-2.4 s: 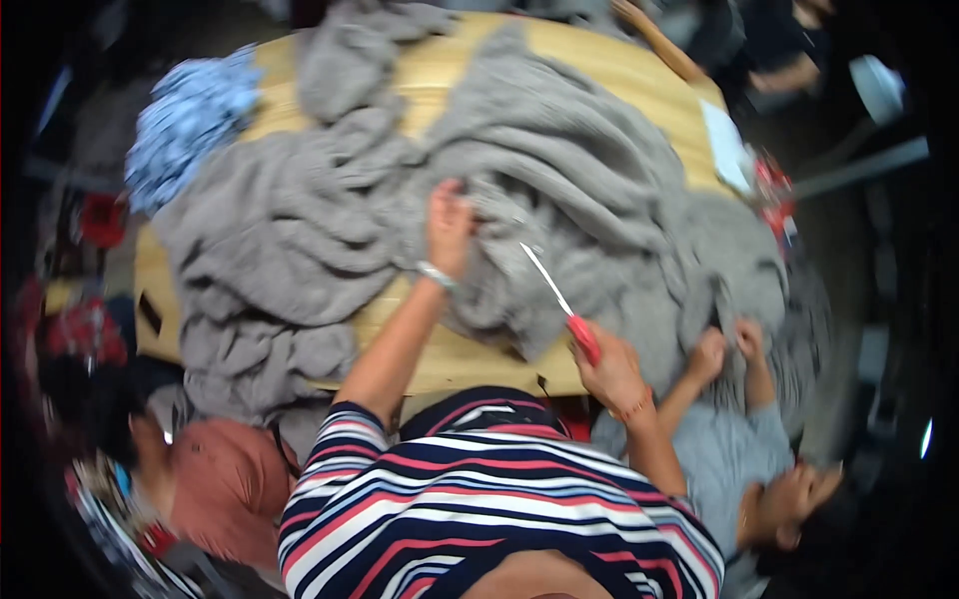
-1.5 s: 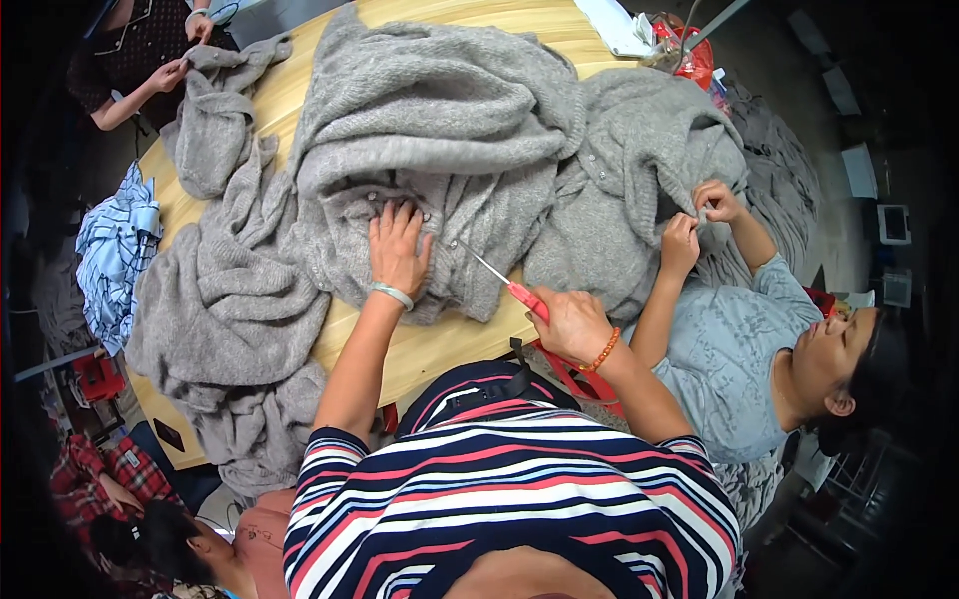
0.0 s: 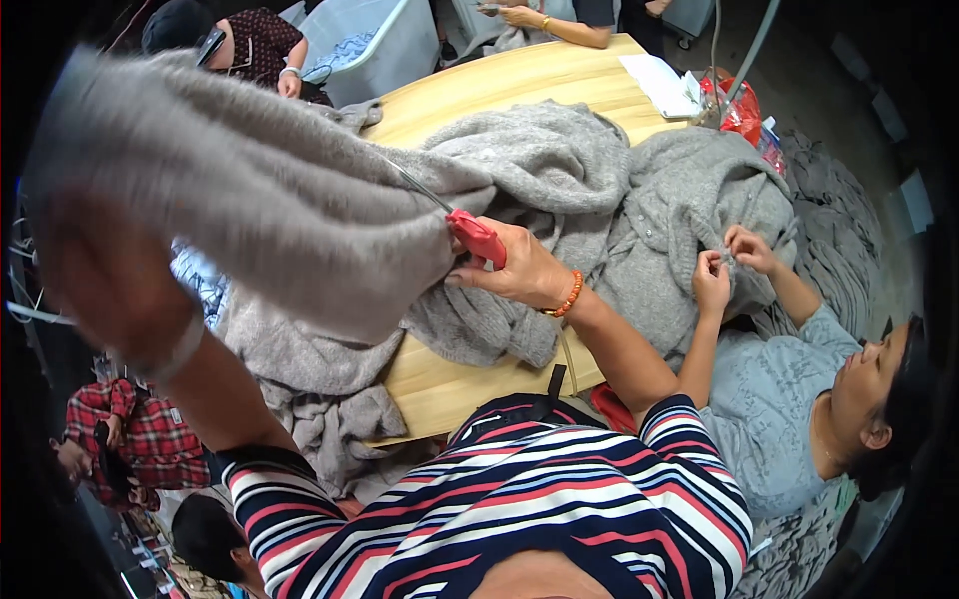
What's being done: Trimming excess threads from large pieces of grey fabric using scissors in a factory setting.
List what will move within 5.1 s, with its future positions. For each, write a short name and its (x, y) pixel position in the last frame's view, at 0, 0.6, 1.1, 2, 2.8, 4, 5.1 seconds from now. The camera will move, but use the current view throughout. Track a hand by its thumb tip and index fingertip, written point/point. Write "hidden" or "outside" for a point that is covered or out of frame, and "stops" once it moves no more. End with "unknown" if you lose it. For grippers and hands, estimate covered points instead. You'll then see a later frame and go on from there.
red-handled scissors: (454, 216) (435, 178) (675, 202) (501, 313) (514, 306) (517, 310) (456, 274)
grey knit cardigan: (270, 202) (268, 179) (388, 189) (466, 274) (468, 275) (458, 277) (474, 344)
left hand: (58, 216)/(86, 128) (49, 196)/(72, 116) (164, 177)/(173, 157) (418, 254)/(416, 254) (443, 257)/(436, 244) (444, 275)/(432, 249) (386, 414)/(369, 402)
right hand: (458, 279)/(462, 240) (446, 237)/(441, 197) (609, 231)/(623, 198) (527, 334)/(524, 316) (533, 326)/(535, 313) (539, 330)/(543, 318) (496, 304)/(480, 280)

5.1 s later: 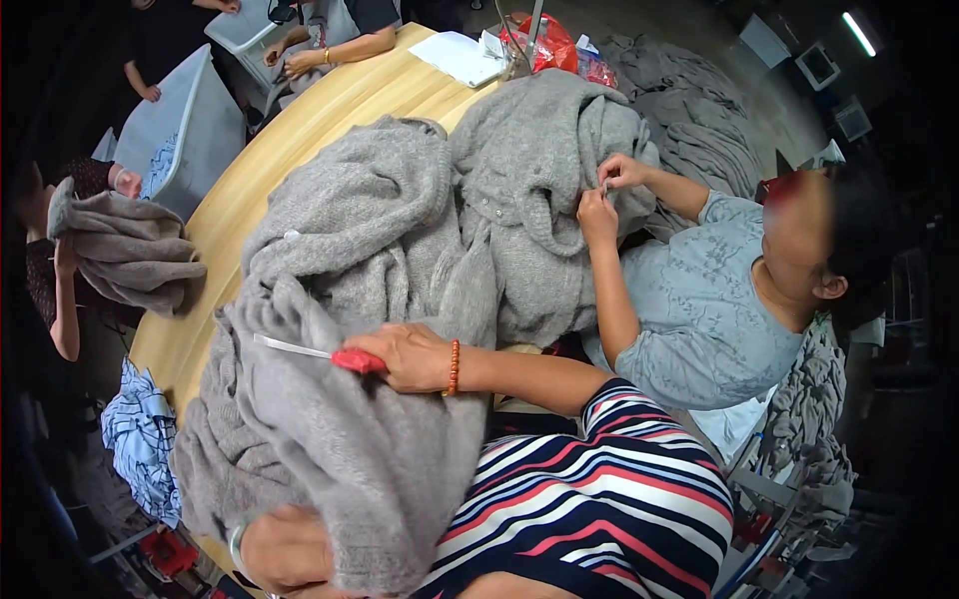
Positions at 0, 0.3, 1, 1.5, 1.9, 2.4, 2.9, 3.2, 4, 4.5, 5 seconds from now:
red-handled scissors: (336, 356) (423, 300) (607, 187) (500, 262) (504, 249) (504, 258) (508, 261) (501, 256) (434, 382) (435, 343) (427, 349)
grey knit cardigan: (375, 434) (395, 345) (477, 251) (478, 261) stops
grey knit cardigan: (360, 195) (360, 195) (360, 195) (360, 195) (340, 268) (341, 255) (346, 245) (327, 252) (328, 276) (336, 262) (331, 274)
left hand: (334, 541)/(317, 536) (267, 176)/(294, 158) (455, 150)/(444, 143) (352, 335)/(354, 311) (311, 407)/(306, 390) (353, 382)/(349, 357) (414, 307)/(416, 290) (266, 317)/(277, 309) (339, 354)/(338, 343) (353, 304)/(321, 304) (344, 331)/(345, 324)
right hand: (387, 365)/(360, 351) (452, 388)/(431, 387) (590, 219)/(589, 211) (511, 290)/(507, 271) (511, 278)/(510, 262) (514, 283)/(512, 260) (515, 288)/(513, 265) (510, 287)/(503, 264) (470, 387)/(451, 375) (463, 358)/(446, 340) (459, 359)/(447, 346)

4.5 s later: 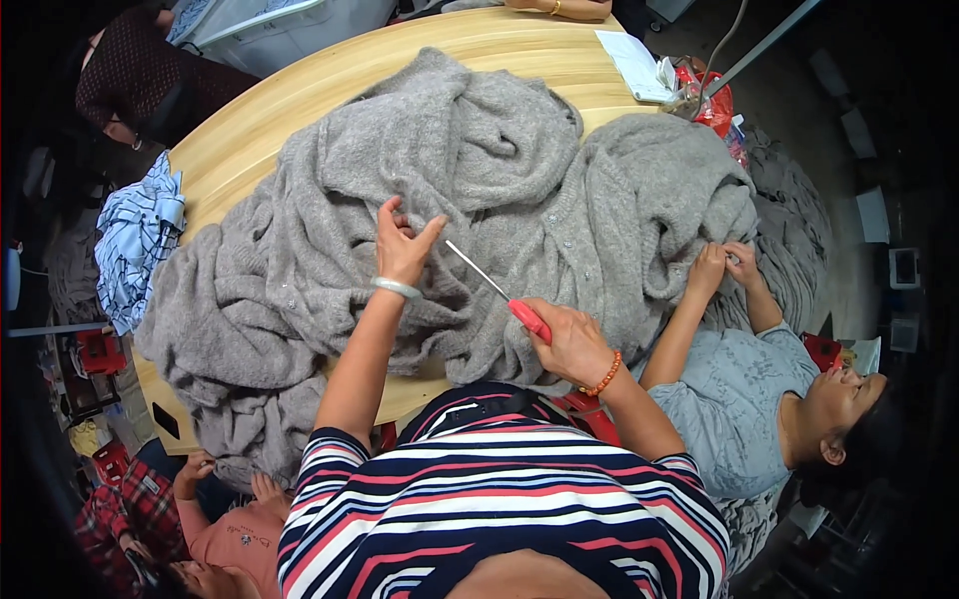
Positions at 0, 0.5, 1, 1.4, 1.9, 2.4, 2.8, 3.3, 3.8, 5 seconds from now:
red-handled scissors: (511, 302) (499, 303) (485, 296) (476, 299) (488, 305) (460, 254) (444, 252) (478, 258) (472, 309) (476, 319)
grey knit cardigan: (427, 172) (424, 178) (417, 187) (423, 189) (394, 230) (389, 228) (385, 225) (384, 229) (392, 236) (388, 243)
left hand: (441, 221)/(403, 203) (419, 242)/(423, 236) (409, 255)/(411, 251) (405, 256)/(406, 258) (386, 234)/(385, 224) (388, 199)/(387, 195) (383, 206)/(385, 201) (386, 228)/(391, 226) (399, 249)/(402, 244) (400, 259)/(405, 250)
right hand: (530, 331)/(523, 305) (525, 328)/(518, 311) (509, 328)/(504, 306) (505, 328)/(499, 307) (513, 332)/(503, 314) (493, 291)/(494, 276) (475, 281)/(475, 270) (502, 289)/(503, 275) (505, 332)/(507, 322) (510, 342)/(508, 328)

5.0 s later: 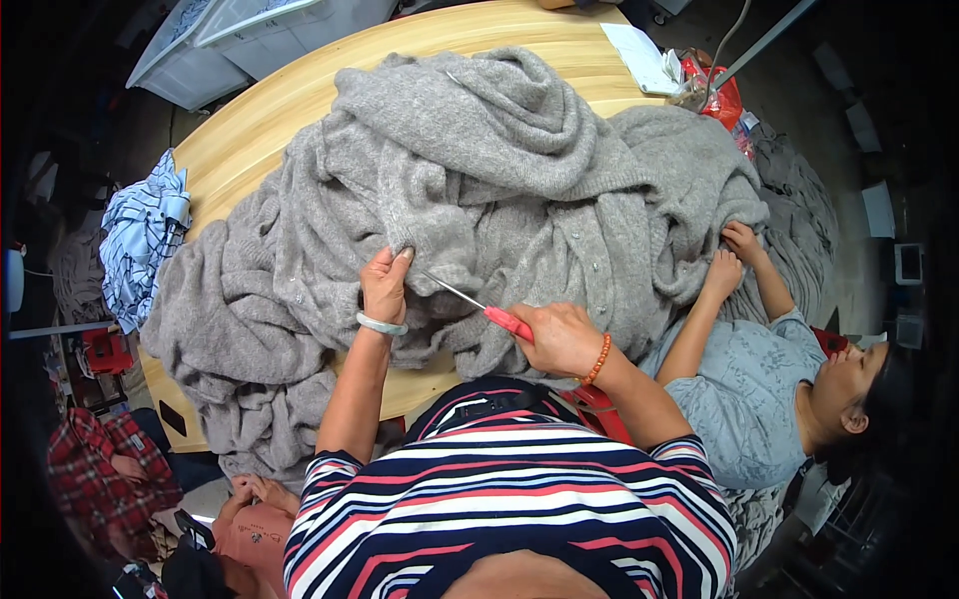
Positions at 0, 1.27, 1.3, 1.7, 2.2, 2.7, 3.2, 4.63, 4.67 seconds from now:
red-handled scissors: (487, 310) (537, 245) (540, 249) (513, 305) (527, 294) (515, 289) (455, 277) (557, 295) (559, 296)
grey knit cardigan: (397, 232) (385, 240) (383, 246) (389, 243) (387, 253) (402, 250) (398, 261) (413, 238) (415, 227)
left hand: (409, 249)/(414, 241) (299, 266)/(295, 258) (301, 256)/(297, 245) (439, 244)/(430, 223) (469, 246)/(462, 210) (427, 235)/(417, 205) (394, 219)/(368, 196) (453, 301)/(449, 299) (464, 290)/(460, 287)
right hand: (521, 333)/(519, 319) (536, 292)/(542, 259) (538, 293)/(545, 261) (527, 333)/(535, 317) (540, 321)/(549, 306) (533, 315)/(542, 303) (485, 302)/(497, 294) (565, 325)/(573, 316) (565, 326)/(573, 317)

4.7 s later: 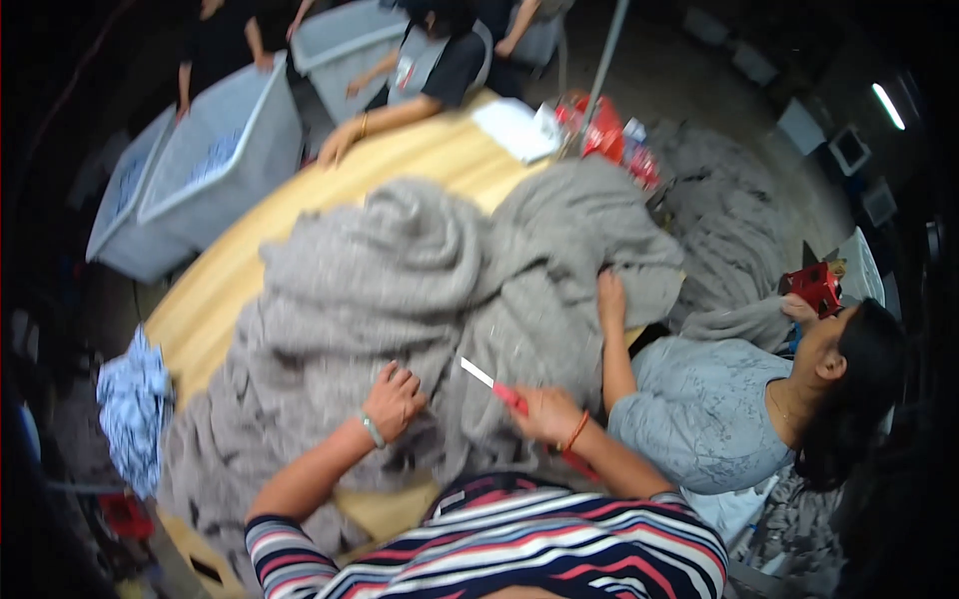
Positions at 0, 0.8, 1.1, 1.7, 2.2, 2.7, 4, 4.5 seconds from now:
red-handled scissors: (496, 388) (459, 377) (363, 429) (517, 402) (618, 373) (562, 325) (496, 392) (449, 397)
grey knit cardigan: (360, 367) (238, 384) (184, 502) (372, 408) (513, 367) (489, 389) stops
grey knit cardigan: (382, 252) (382, 252) (382, 252) (382, 252) (382, 252) (375, 242) (334, 306) (335, 288)
left hand: (415, 408)/(412, 407) (133, 449)/(117, 419) (109, 549)/(97, 522) (294, 369)/(288, 338) (517, 275)/(511, 236) (367, 261)/(371, 248) (402, 348)/(393, 320) (385, 329)/(389, 327)
right hand: (510, 411)/(516, 401) (476, 407)/(479, 390) (389, 449)/(387, 431) (462, 519)/(455, 503) (605, 393)/(613, 377) (559, 348)/(565, 330) (502, 417)/(507, 393) (471, 421)/(480, 410)

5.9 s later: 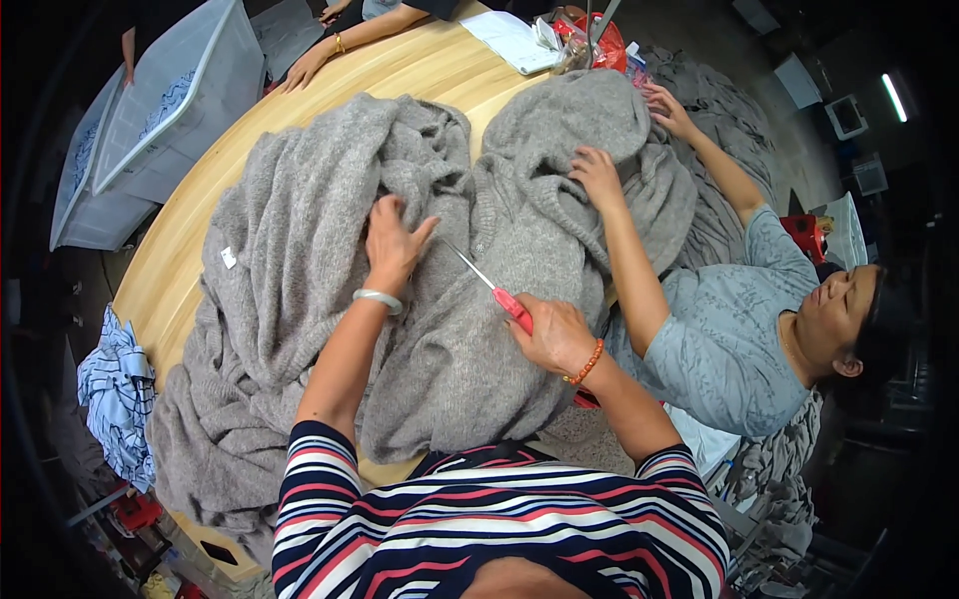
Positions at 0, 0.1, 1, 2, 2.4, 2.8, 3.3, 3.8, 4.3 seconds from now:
red-handled scissors: (498, 294) (497, 286) (506, 313) (530, 328) (473, 330) (447, 327) (461, 278) (469, 274) (461, 285)
grey knit cardigan: (322, 217) (318, 213) (315, 238) (369, 283) (340, 270) (322, 273) (339, 272) (318, 292) (317, 264)
left hand: (417, 213)/(401, 211) (418, 199)/(401, 196) (261, 337)/(247, 344) (417, 339)/(378, 301) (460, 323)/(444, 290) (445, 334)/(431, 307) (418, 395)/(403, 376) (419, 370)/(410, 356) (428, 333)/(426, 324)
right hand: (513, 326)/(521, 315) (511, 319)/(520, 307) (512, 344)/(519, 325) (528, 367)/(531, 336) (486, 373)/(482, 326) (469, 349)/(460, 336) (468, 307)/(464, 293) (474, 303)/(475, 298) (470, 313)/(472, 304)

